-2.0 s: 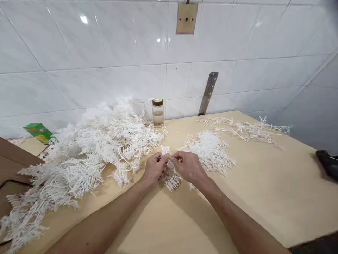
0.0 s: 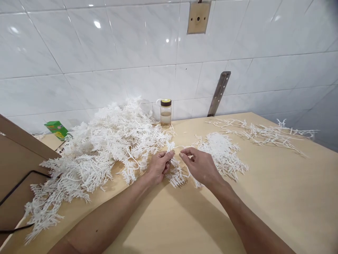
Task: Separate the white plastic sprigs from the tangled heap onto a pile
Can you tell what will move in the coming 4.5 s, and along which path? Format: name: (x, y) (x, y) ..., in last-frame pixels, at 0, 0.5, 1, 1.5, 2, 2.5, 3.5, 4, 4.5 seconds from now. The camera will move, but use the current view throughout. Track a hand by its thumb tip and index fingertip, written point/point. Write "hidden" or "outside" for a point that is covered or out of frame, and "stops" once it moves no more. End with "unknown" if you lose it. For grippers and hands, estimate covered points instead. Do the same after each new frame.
white plastic branch with sprigs: (182, 171) (178, 176) (175, 178) (183, 164) (176, 176) (176, 175) (174, 176) (182, 161) (189, 171)
left hand: (176, 151)/(168, 159) (177, 152)/(171, 160) (177, 153)/(170, 162) (175, 150)/(168, 158) (176, 151)/(170, 158) (175, 151)/(169, 159) (174, 149)/(169, 156) (175, 151)/(166, 158) (180, 156)/(177, 154)
right hand: (182, 154)/(181, 156) (178, 159)/(176, 165) (176, 163)/(175, 168) (204, 143)/(204, 143) (175, 162)/(173, 162) (175, 161)/(173, 166) (172, 162)/(170, 164) (159, 181)/(160, 187) (205, 140)/(205, 140)

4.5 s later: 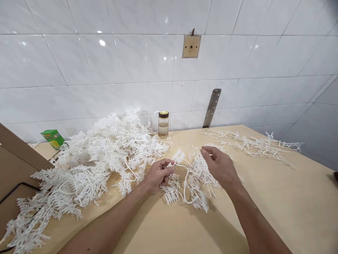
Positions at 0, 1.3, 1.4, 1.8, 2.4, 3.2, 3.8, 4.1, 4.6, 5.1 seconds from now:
white plastic branch with sprigs: (186, 183) (186, 195) (187, 194) (187, 196) (186, 198) (183, 197) (179, 192) (181, 197) (181, 198) (182, 201)
left hand: (178, 168)/(174, 165) (180, 167)/(169, 168) (180, 167)/(170, 170) (178, 166)/(173, 172) (175, 167)/(175, 170) (178, 165)/(175, 170) (174, 161)/(168, 169) (177, 163)/(173, 172) (178, 167)/(172, 176) (180, 170)/(176, 177)
right hand: (202, 151)/(201, 150) (181, 162)/(185, 166) (181, 161)/(184, 165) (182, 159)/(185, 164) (178, 165)/(181, 169) (174, 173)/(180, 177) (181, 164)/(178, 161) (180, 164)/(178, 166) (192, 161)/(190, 163) (182, 168)/(179, 172)

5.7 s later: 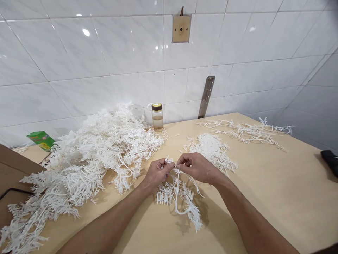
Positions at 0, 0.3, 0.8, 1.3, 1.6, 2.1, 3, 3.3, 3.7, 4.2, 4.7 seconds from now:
white plastic branch with sprigs: (178, 195) (177, 196) (176, 191) (176, 194) (174, 196) (173, 196) (176, 198) (175, 199) (176, 202) (175, 200) (174, 200)
left hand: (176, 162)/(170, 171) (177, 165)/(170, 172) (175, 161)/(171, 167) (175, 162)/(170, 170) (173, 161)/(166, 170) (171, 162)/(167, 170) (178, 165)/(171, 174) (178, 167)/(171, 175) (180, 169)/(173, 177) (176, 163)/(170, 172) (174, 169)/(170, 175)
right hand: (178, 166)/(179, 169) (182, 168)/(180, 172) (189, 151)/(188, 149) (177, 162)/(175, 165) (177, 165)/(176, 169) (178, 164)/(178, 167) (177, 161)/(177, 167) (178, 163)/(178, 168) (191, 151)/(188, 153) (175, 161)/(174, 165) (177, 167)/(178, 172)

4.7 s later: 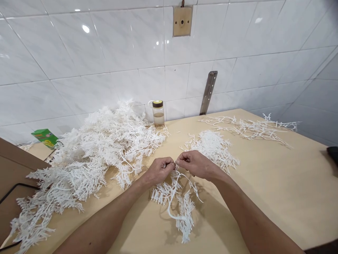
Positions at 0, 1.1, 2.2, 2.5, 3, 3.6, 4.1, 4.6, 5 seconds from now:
white plastic branch with sprigs: (175, 195) (174, 197) (174, 193) (172, 193) (174, 192) (172, 193) (172, 190) stops
left hand: (174, 165)/(171, 172) (174, 163)/(169, 170) (177, 161)/(174, 168) (174, 161)/(171, 168) (176, 159)/(171, 167) (176, 158)/(169, 166) (173, 155)/(172, 162) (174, 161)/(173, 159) (172, 159)/(170, 151)
right hand: (178, 163)/(179, 168) (181, 156)/(179, 160) (175, 161)/(178, 165) (176, 159)/(177, 164) (179, 158)/(176, 155) (176, 160)/(174, 163) (189, 147)/(190, 150) (175, 158)/(178, 165) (177, 157)/(178, 161)

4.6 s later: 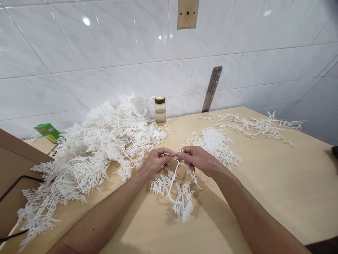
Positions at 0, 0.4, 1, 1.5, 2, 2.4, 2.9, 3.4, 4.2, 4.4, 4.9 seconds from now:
left hand: (176, 157)/(174, 155) (174, 155)/(171, 147) (177, 155)/(174, 153) (178, 155)/(173, 160) (179, 157)/(176, 156) (178, 156)/(174, 158) stops
right hand: (177, 154)/(180, 161) (178, 153)/(180, 158) (179, 150)/(181, 152) (181, 147)/(182, 148) (178, 151)/(179, 155) (178, 151)/(179, 158) (180, 152)/(178, 153) (178, 151)/(181, 158) (199, 140)/(197, 139) (185, 145)/(182, 143) (177, 152)/(177, 155)

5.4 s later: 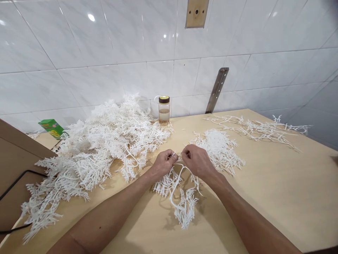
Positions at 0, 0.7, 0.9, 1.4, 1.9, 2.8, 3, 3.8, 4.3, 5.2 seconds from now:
white plastic branch with sprigs: (177, 187) (178, 187) (176, 188) (178, 186) (178, 186) (175, 181) (176, 183) (174, 187) (175, 181) (169, 176)
left hand: (181, 155)/(175, 161) (180, 153)/(176, 159) (180, 154)/(174, 160) (180, 152)/(174, 159) (178, 150)/(174, 157) (176, 148)/(171, 156) (178, 150)/(171, 158) (177, 151)/(172, 159) (177, 149)/(172, 157) (170, 145)/(166, 152)
right hand: (186, 152)/(185, 156) (178, 154)/(178, 157) (181, 156)/(180, 159) (206, 140)/(206, 141) (177, 156)/(177, 157) (187, 151)/(188, 155) (198, 145)/(198, 145) (176, 158)/(178, 164) (192, 146)/(192, 145) (182, 157)/(182, 162)

